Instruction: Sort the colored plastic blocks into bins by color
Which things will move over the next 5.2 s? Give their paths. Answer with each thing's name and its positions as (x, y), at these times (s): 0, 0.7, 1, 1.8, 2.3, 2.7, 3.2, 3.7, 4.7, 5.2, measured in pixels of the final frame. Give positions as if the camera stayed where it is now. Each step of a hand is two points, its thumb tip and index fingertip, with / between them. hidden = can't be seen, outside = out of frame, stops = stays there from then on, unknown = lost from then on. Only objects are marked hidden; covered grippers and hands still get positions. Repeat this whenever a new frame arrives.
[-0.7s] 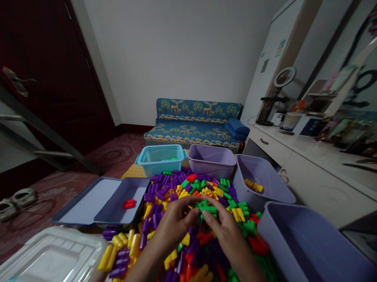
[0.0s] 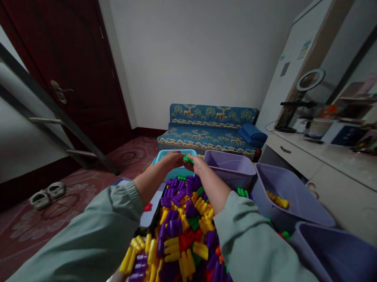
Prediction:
bunch of yellow blocks: hidden hidden hidden (206, 221) (203, 224) (204, 224) (199, 216) (204, 213) (217, 206) (277, 196)
left hand: (188, 156)/(184, 153) (197, 217)/(199, 207) (199, 228)/(201, 209) (202, 228)/(208, 216) (200, 231)/(209, 213) (200, 230)/(211, 215) (198, 219)/(201, 208) (199, 213)/(200, 205) (214, 210)/(211, 194) (268, 194)/(265, 176)
right hand: (188, 152)/(185, 155) (224, 204)/(222, 200) (217, 219)/(213, 208) (218, 225)/(212, 203) (214, 224)/(211, 217) (213, 226)/(211, 221) (225, 208)/(224, 215) (212, 216)/(211, 214) (217, 212)/(217, 200) (278, 201)/(280, 198)

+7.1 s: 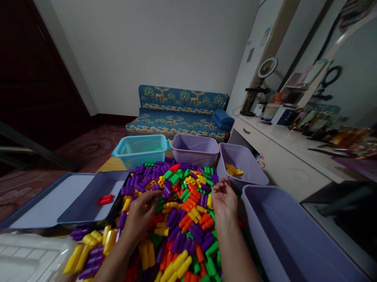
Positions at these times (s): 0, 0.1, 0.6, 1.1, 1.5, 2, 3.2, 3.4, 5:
bunch of green blocks: hidden hidden (157, 204) (158, 204) (155, 199) (175, 176) (170, 187) (171, 186) hidden
left hand: (159, 198)/(163, 195) (159, 198)/(163, 195) (153, 197)/(159, 194) (153, 212)/(162, 197) (156, 203)/(159, 202) (174, 180)/(173, 175) (173, 191)/(166, 187) (174, 191)/(168, 185) unknown
right hand: (223, 182)/(228, 180) (223, 181)/(227, 179) (191, 184)/(191, 181) (169, 212)/(160, 201) (169, 210)/(162, 203) (181, 190)/(176, 189) (174, 191)/(175, 186) (176, 190)/(177, 187) (142, 153)/(144, 147)

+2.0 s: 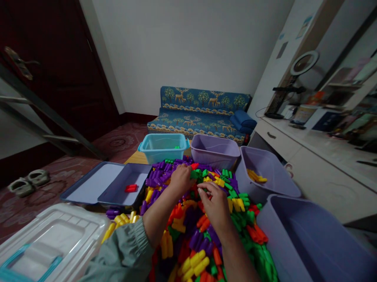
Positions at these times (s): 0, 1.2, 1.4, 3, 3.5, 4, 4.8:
bunch of green blocks: (194, 175) (191, 185) (191, 184) hidden hidden hidden hidden
left hand: (193, 178)/(191, 174) (193, 189)/(186, 184) (194, 189)/(188, 183) unknown
right hand: (200, 189)/(196, 188) (194, 189)/(194, 184) (196, 188)/(196, 186) (166, 149)/(167, 144) (203, 207)/(199, 199) (216, 244)/(208, 220) (210, 237)/(200, 216)

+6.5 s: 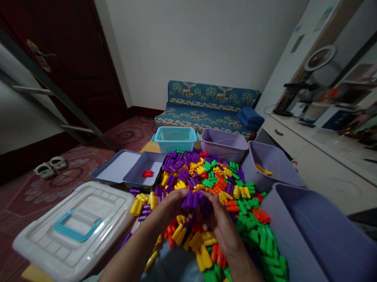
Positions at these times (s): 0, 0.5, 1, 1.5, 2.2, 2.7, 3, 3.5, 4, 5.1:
bunch of purple blocks: (196, 203) (198, 200) (205, 196) (212, 184) hidden hidden hidden hidden hidden hidden
left hand: (190, 192)/(195, 202) (189, 189)/(196, 199) (189, 184)/(196, 180) (198, 173)/(205, 169) (198, 172)/(199, 166) (198, 191)/(204, 176) (195, 189)/(201, 182) (186, 178)/(185, 169) (185, 195)/(186, 189) (188, 198)/(195, 191)
right hand: (215, 195)/(200, 192) (206, 200)/(203, 201) (214, 195)/(213, 187) (218, 179)/(217, 177) (229, 152)/(227, 153) (214, 186)/(212, 179) (207, 193)/(204, 176) (214, 190)/(209, 178) (213, 202)/(206, 187) (206, 194)/(202, 191)

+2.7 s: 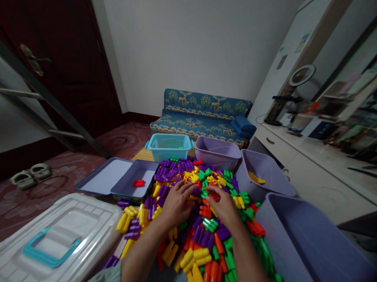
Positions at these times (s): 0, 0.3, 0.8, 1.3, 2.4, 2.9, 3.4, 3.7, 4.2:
orange block: hidden hidden hidden hidden (184, 204) (186, 192) (184, 198) (186, 196) (191, 184)
orange block: hidden hidden hidden hidden (199, 201) (198, 193) (200, 190) (202, 190) (202, 187)
left hand: (191, 202)/(198, 186) (188, 199)/(195, 192) (179, 189)/(179, 178) (178, 207)/(178, 200) (181, 210)/(188, 202) (185, 187)/(190, 195) (182, 185)/(186, 205) (183, 186)/(191, 203) (184, 197)/(188, 186)
right hand: (207, 196)/(206, 189) (200, 204)/(197, 185) (208, 201)/(203, 188) (207, 213)/(200, 197) (199, 206)/(195, 201) (198, 197)/(194, 192) (201, 192)/(198, 194) (202, 192)/(201, 192) (205, 192)/(204, 185)

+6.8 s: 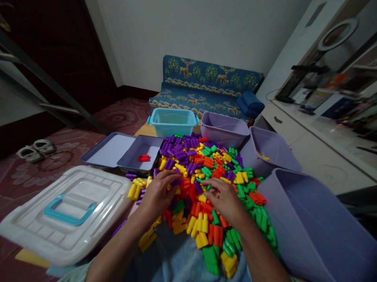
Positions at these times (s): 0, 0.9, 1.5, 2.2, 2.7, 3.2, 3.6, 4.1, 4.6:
red block: hidden (192, 200) (192, 193) (240, 260) (216, 265) (209, 236) (210, 166) (226, 193) (202, 219)
handful of orange and yellow blocks: hidden hidden hidden (200, 234) (200, 234) (202, 214) (206, 157) hidden hidden
left hand: (177, 184)/(183, 179) (159, 216)/(175, 195) (184, 203)/(193, 186) (166, 252)/(183, 215) (184, 252)/(200, 219) (202, 236)/(204, 202) (204, 175)/(206, 154) (188, 199)/(192, 184) (190, 220)/(196, 198)
right hand: (207, 192)/(200, 184) (190, 204)/(193, 205) (187, 196)/(186, 192) (237, 264)/(232, 259) (215, 268)/(210, 259) (208, 239)/(202, 229) (206, 168)/(204, 162) (222, 196)/(219, 190) (202, 225)/(196, 219)

